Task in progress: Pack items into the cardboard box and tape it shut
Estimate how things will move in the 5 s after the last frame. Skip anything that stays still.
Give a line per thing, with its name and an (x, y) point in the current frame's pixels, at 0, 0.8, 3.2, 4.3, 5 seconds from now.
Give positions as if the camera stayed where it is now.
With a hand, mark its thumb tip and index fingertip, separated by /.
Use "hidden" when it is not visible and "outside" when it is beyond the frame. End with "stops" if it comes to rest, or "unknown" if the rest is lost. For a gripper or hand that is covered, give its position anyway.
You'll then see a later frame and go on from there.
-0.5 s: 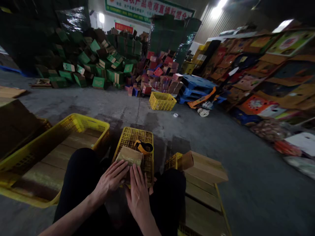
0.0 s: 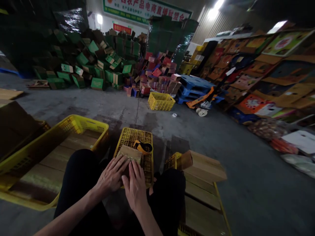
small brown cardboard box: (129, 162) (129, 161) (120, 164) (131, 169) (132, 169)
left hand: (122, 174)/(129, 160) (123, 175)/(127, 155) (111, 163)/(108, 152) (128, 183)/(131, 178) (124, 176)/(120, 164)
right hand: (125, 177)/(129, 162) (124, 170)/(130, 155) (140, 171)/(137, 166) (112, 168)/(119, 160) (136, 174)/(148, 168)

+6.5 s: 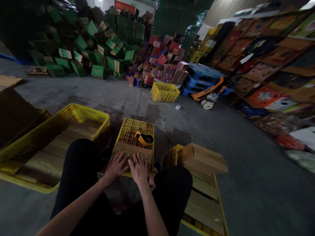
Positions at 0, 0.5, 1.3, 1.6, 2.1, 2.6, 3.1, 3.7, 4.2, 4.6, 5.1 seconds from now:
left hand: (126, 165)/(128, 155) (129, 164)/(130, 153) (121, 166)/(120, 155) (126, 171)/(130, 160) (119, 164)/(118, 154) (127, 168)/(132, 157) (120, 157)/(120, 149) (126, 169)/(132, 159) (134, 165)/(140, 157) (129, 161)/(131, 153) (116, 155)/(115, 148)
right hand: (130, 160)/(134, 153) (136, 162)/(144, 156) (135, 167)/(143, 161) (122, 167)/(129, 159) (141, 168)/(147, 163) (125, 161)/(130, 156) (141, 159)/(148, 154) (129, 165)/(131, 160) (137, 162)/(139, 158) (139, 162)/(140, 158) (127, 162)/(132, 156)

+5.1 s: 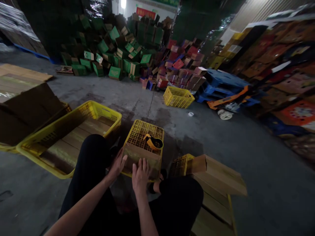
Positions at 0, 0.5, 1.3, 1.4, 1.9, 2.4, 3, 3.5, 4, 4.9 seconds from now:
left hand: (126, 156)/(125, 148) (119, 152)/(124, 150) (151, 177)/(156, 165) (153, 176)/(158, 165) (149, 179)/(153, 164) (125, 170)/(127, 157) (123, 158)/(126, 155) (126, 165)/(127, 157) (142, 171)/(141, 158) (153, 177)/(160, 166)
right hand: (135, 164)/(140, 159) (123, 157)/(126, 149) (156, 164)/(156, 160) (158, 164)/(157, 161) (155, 169)/(155, 167) (149, 171)/(156, 167) (125, 166)/(129, 157) (130, 164)/(133, 154) (152, 167)/(158, 162) (158, 175)/(155, 174)

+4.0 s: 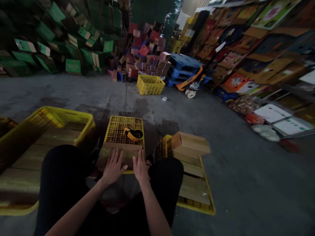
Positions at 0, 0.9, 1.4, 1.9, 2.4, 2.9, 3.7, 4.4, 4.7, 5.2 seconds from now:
left hand: (125, 164)/(123, 152) (138, 165)/(142, 153) (119, 158)/(116, 147) (112, 155)/(107, 144) (120, 161)/(116, 150) (117, 160)/(114, 150) (112, 160)/(110, 150) (119, 169)/(116, 155) (110, 163)/(111, 153) (109, 162)/(109, 153)
right hand: (135, 157)/(140, 149) (141, 162)/(139, 161) unknown

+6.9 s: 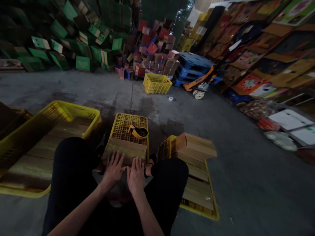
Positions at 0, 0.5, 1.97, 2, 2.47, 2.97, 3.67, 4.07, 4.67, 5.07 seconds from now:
small brown cardboard box: (125, 153) (127, 150) (128, 151) (128, 151) (127, 154) (128, 153) (142, 153) (130, 152) stops
left hand: (123, 166)/(123, 154) (114, 159)/(112, 149) (113, 160)/(112, 149) (112, 160)/(113, 150) (112, 160)/(112, 150) (116, 153)/(110, 144) (119, 156)/(123, 152) unknown
right hand: (129, 166)/(134, 158) (127, 164)/(130, 156) (117, 154)/(124, 147) (115, 153)/(122, 146) (119, 154)/(123, 146) (143, 158)/(146, 152) (129, 156)/(140, 142) (109, 157)/(117, 144) (127, 162)/(126, 152) (138, 165)/(138, 154)

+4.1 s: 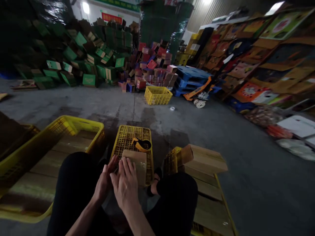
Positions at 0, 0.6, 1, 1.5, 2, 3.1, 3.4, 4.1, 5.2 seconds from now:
right hand: (111, 176)/(119, 161) (130, 181)/(128, 169) (142, 184)/(141, 171) (136, 173)/(135, 167) (135, 169)/(134, 161) (142, 176)/(140, 164) (144, 186)/(142, 172) (145, 186)/(141, 174) (121, 180)/(128, 161)

